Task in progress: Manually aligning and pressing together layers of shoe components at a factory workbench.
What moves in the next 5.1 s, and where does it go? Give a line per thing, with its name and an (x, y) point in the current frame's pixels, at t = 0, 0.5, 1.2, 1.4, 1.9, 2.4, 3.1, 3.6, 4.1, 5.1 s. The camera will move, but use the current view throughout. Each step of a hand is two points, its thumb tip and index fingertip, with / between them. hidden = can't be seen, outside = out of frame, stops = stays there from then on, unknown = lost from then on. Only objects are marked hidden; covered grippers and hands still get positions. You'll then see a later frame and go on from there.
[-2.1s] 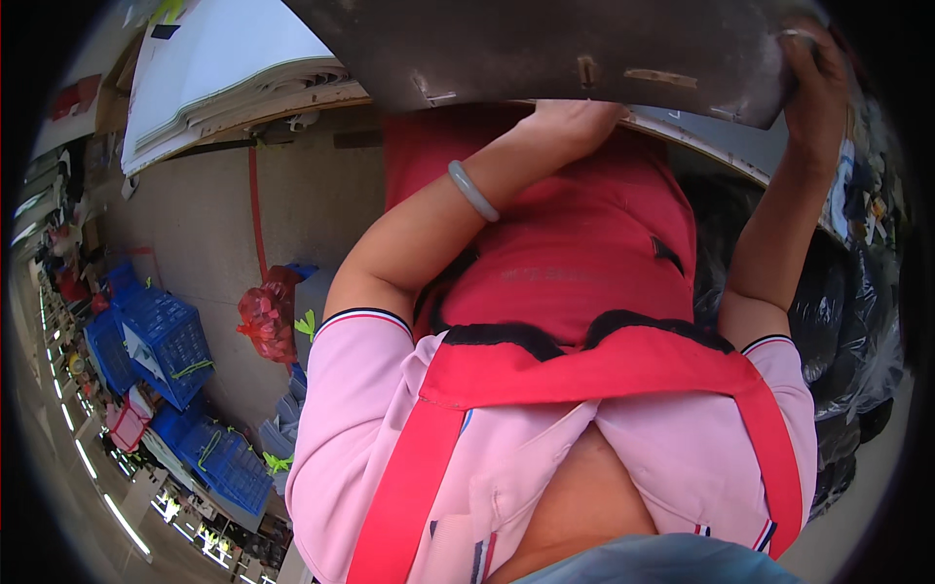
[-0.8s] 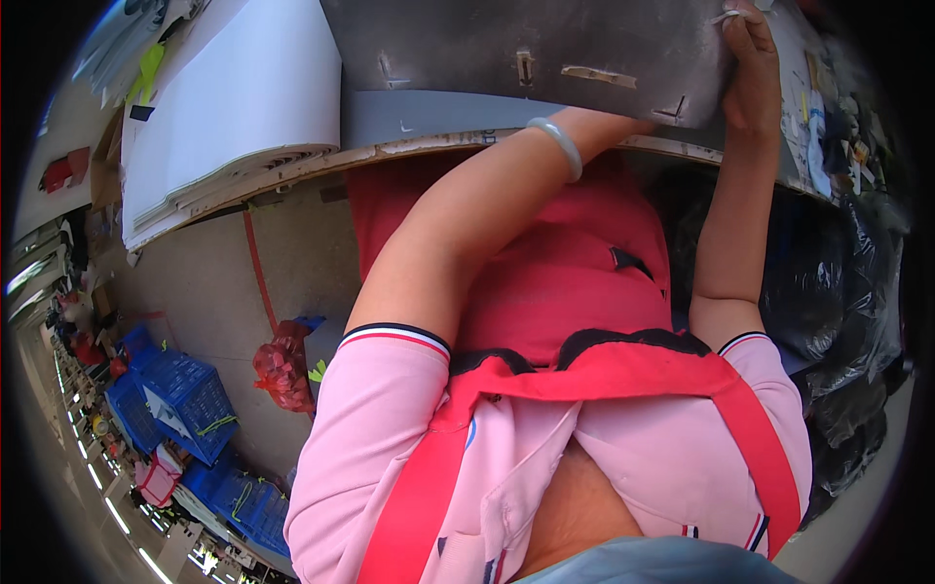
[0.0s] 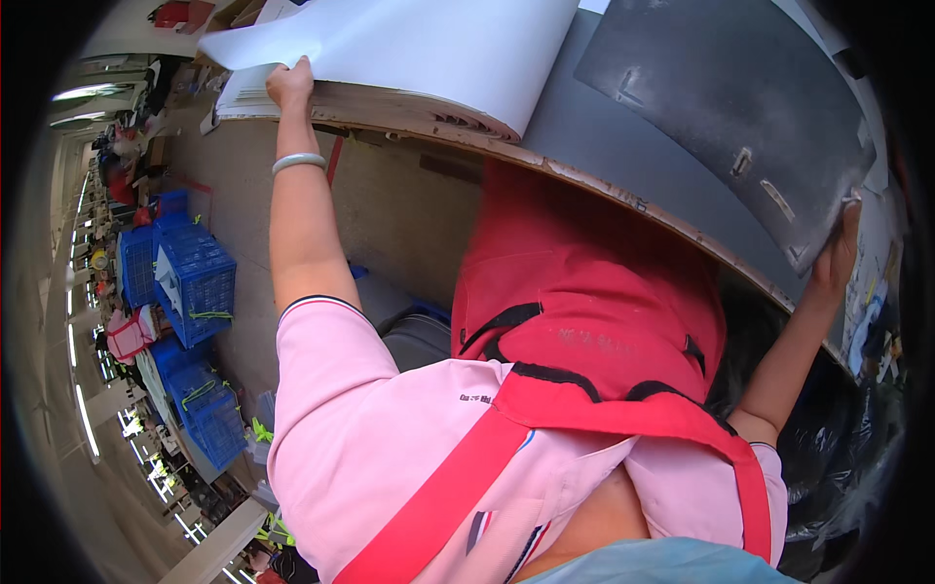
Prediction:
dark gray slotted template: (730, 105) (670, 147) (673, 160) (669, 159) (675, 164) (669, 159) (651, 121) stops
small white chalk piece: (849, 200) (779, 172) (774, 167) (771, 166) hidden hidden (778, 175) (743, 235) (740, 233) (763, 121)
left hand: (301, 61)/(295, 71) (531, 121)/(537, 107) (604, 177)/(610, 163) (598, 175)/(603, 161) (597, 175)/(602, 162) (598, 175)/(601, 161) (700, 172)/(700, 166) (700, 167)/(703, 153) (698, 168)/(702, 152) (694, 173)/(705, 152)
right hand: (853, 200)/(843, 178) (774, 172)/(772, 170) (770, 171)/(771, 170) (768, 170)/(766, 169) (766, 173)/(766, 179) (763, 170)/(763, 176) (772, 172)/(772, 173) (746, 237)/(746, 231) (744, 239)/(745, 237) (767, 123)/(769, 119)

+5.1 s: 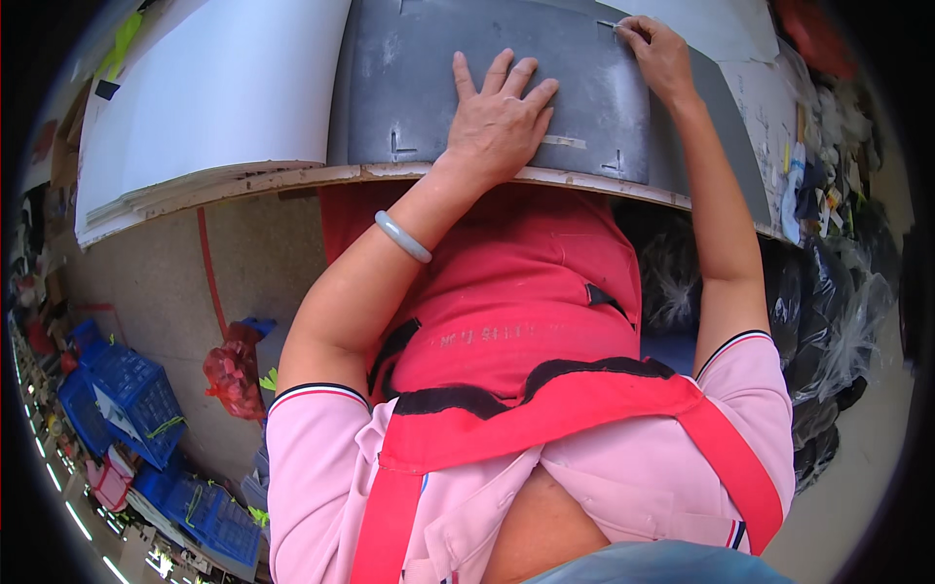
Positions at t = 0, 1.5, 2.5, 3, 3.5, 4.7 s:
dark gray slotted template: (497, 80) (497, 80) (497, 80) (497, 80) (497, 80) (564, 76)
small white chalk piece: (618, 28) outside (429, 54) (418, 136) hidden (751, 118)
left hand: (546, 109)/(552, 82) (559, 113)/(558, 87) (561, 104)/(559, 77) (558, 113)/(563, 77) (564, 108)/(564, 73) (588, 222)/(603, 214)
right hand: (622, 28)/(625, 24) outside (428, 49)/(440, 48) (415, 126)/(424, 115) (425, 130)/(423, 119) (741, 114)/(740, 98)

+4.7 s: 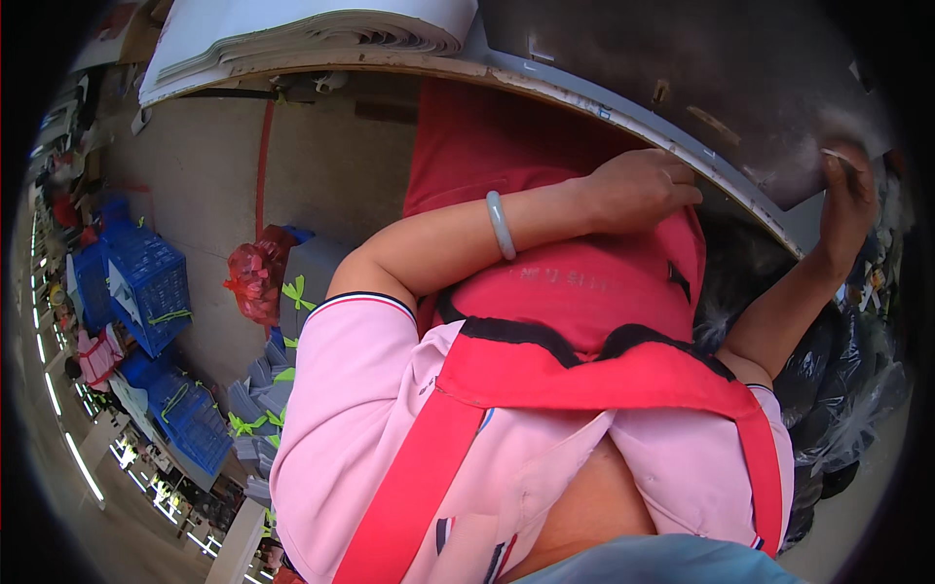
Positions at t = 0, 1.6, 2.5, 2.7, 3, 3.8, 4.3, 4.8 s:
dark gray slotted template: (687, 66) (703, 81) (690, 79) (682, 81) (726, 87) (735, 78) (703, 52) (667, 30)
small white chalk piece: (833, 153) (822, 116) (809, 108) (807, 110) (826, 133) (805, 153) (791, 144) (785, 109)
gray sheet with white backing: (643, 117) (643, 117) (648, 113) (649, 119) (688, 138) (557, 61) outside outside
left hand: (681, 196)/(696, 193) (616, 101)/(624, 93) (613, 109)/(616, 102) (608, 106)/(627, 101) (668, 115)/(695, 116) (772, 91)/(770, 83) outside (217, 32)/(200, 57)
right hand: (826, 147)/(827, 133) (825, 125)/(824, 114) (812, 117)/(813, 108) (816, 124)/(817, 115) (835, 145)/(833, 132) (807, 164)/(805, 153) (797, 164)/(793, 156) (790, 115)/(783, 107)

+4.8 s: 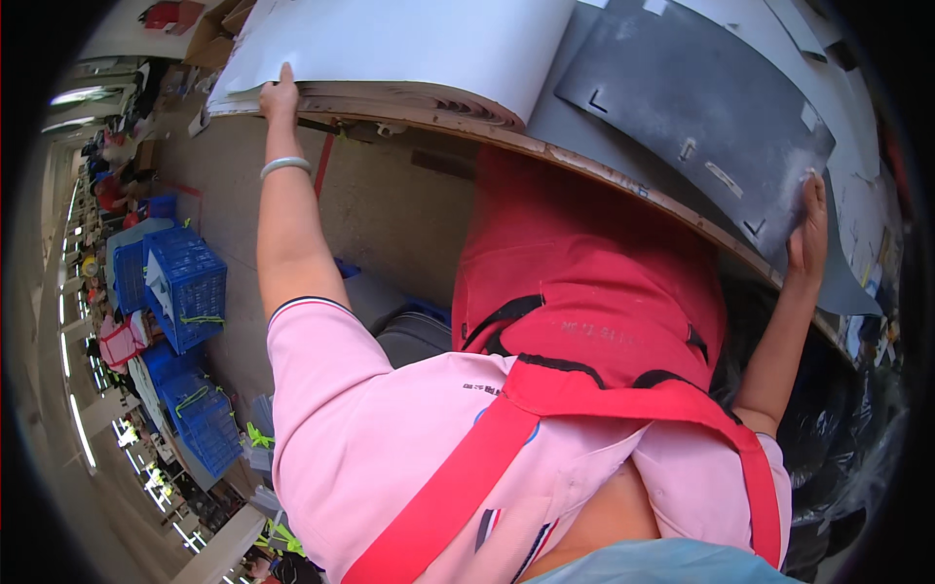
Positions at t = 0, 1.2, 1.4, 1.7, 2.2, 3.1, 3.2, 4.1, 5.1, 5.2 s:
dark gray slotted template: (701, 109) (668, 145) (669, 149) (668, 151) (662, 148) (662, 128) stops
small white chalk piece: (808, 175) (780, 157) (780, 160) hidden hidden (788, 163) (783, 176) (744, 220) (755, 112) (754, 110)
left hand: (296, 60)/(278, 81) (605, 162)/(603, 142) (606, 163)/(601, 145) (606, 163)/(599, 146) (603, 161)/(596, 147) (701, 161)/(700, 157) (704, 162)/(702, 153) (707, 159)/(709, 143) (700, 161)/(709, 145) (700, 161)/(709, 145)
right hand: (812, 182)/(807, 173) (778, 163)/(778, 171) (777, 165)/(778, 173) (776, 165)/(777, 173) (772, 159)/(775, 166) (781, 158)/(783, 161) (781, 173)/(779, 171) (749, 222)/(750, 225) (764, 114)/(766, 111) (761, 109)/(765, 108)

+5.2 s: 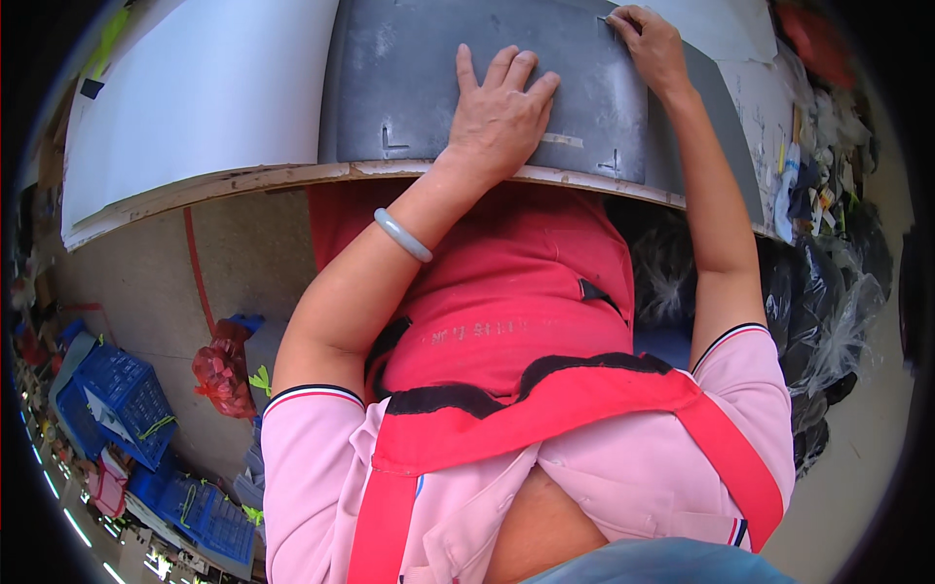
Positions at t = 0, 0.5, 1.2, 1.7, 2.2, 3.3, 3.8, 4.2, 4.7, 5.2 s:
small white chalk piece: (603, 19) (612, 24) outside outside outside (398, 129) (402, 119) (399, 132) (639, 56) (659, 57)
left hand: (545, 101)/(552, 78) (548, 100)/(556, 79) (554, 104)/(558, 74) (553, 104)/(558, 74) (559, 101)/(558, 77) (565, 99)/(562, 64) (567, 96)/(554, 62) (565, 96)/(556, 63) (557, 88)/(561, 68) (556, 90)/(554, 65)
right hand: (613, 16)/(618, 14) (623, 21)/(625, 22) outside outside outside (412, 129)/(404, 120) (418, 109)/(408, 104) (432, 109)/(405, 121) (628, 53)/(630, 48) (662, 58)/(658, 53)

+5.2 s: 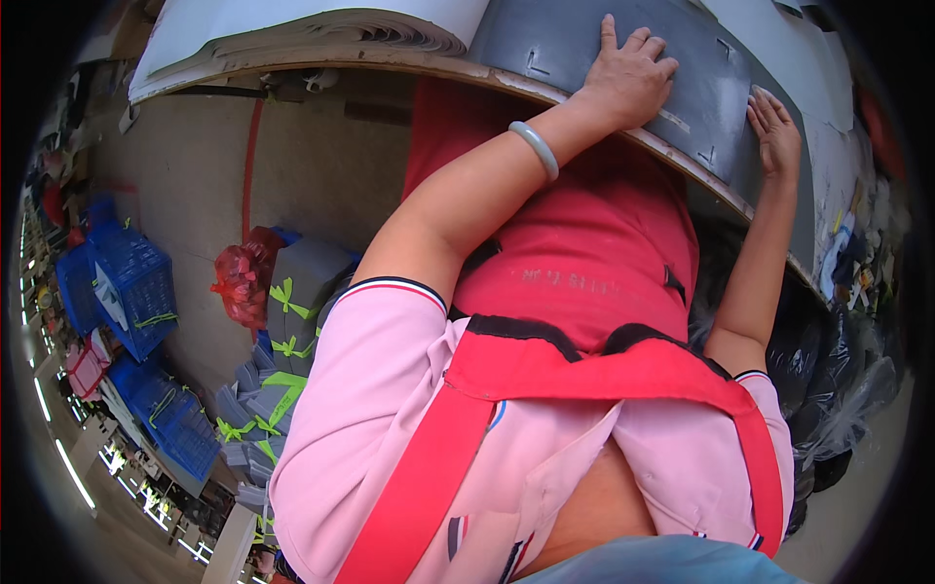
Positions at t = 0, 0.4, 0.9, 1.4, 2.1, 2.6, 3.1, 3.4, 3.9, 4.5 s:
dark gray slotted template: (621, 44) (660, 72) (713, 91) (753, 77) (722, 6) (777, 75) (698, 66) (629, 66) (628, 77) (626, 82)
small white chalk piece: (755, 91) (774, 102) (835, 111) (845, 124) (833, 120) (846, 120) (810, 106) (744, 101) (742, 91) hidden
gray sheet with white backing: (801, 197) (754, 166) (664, 125) (612, 71) outside stops
gray sheet with white backing: hidden hidden hidden hidden (587, 62) (587, 62) (638, 110) (800, 184) stops
left hand: (671, 85)/(672, 64) (683, 190)/(698, 188) (621, 113)/(622, 100) (777, 150)/(781, 141) (233, 6)/(229, 27) (654, 138)/(654, 129) (719, 222)/(740, 199) (636, 122)/(639, 113) (558, 92)/(556, 66) (551, 87)/(551, 75)
right hand: (758, 92)/(755, 88) (772, 109)/(770, 95) (835, 110)/(839, 113) (847, 131)/(846, 120) (838, 142)/(827, 126) (845, 127)/(837, 109) (809, 116)/(805, 105) (742, 103)/(741, 99) (740, 94)/(741, 99) (737, 94)/(736, 97)

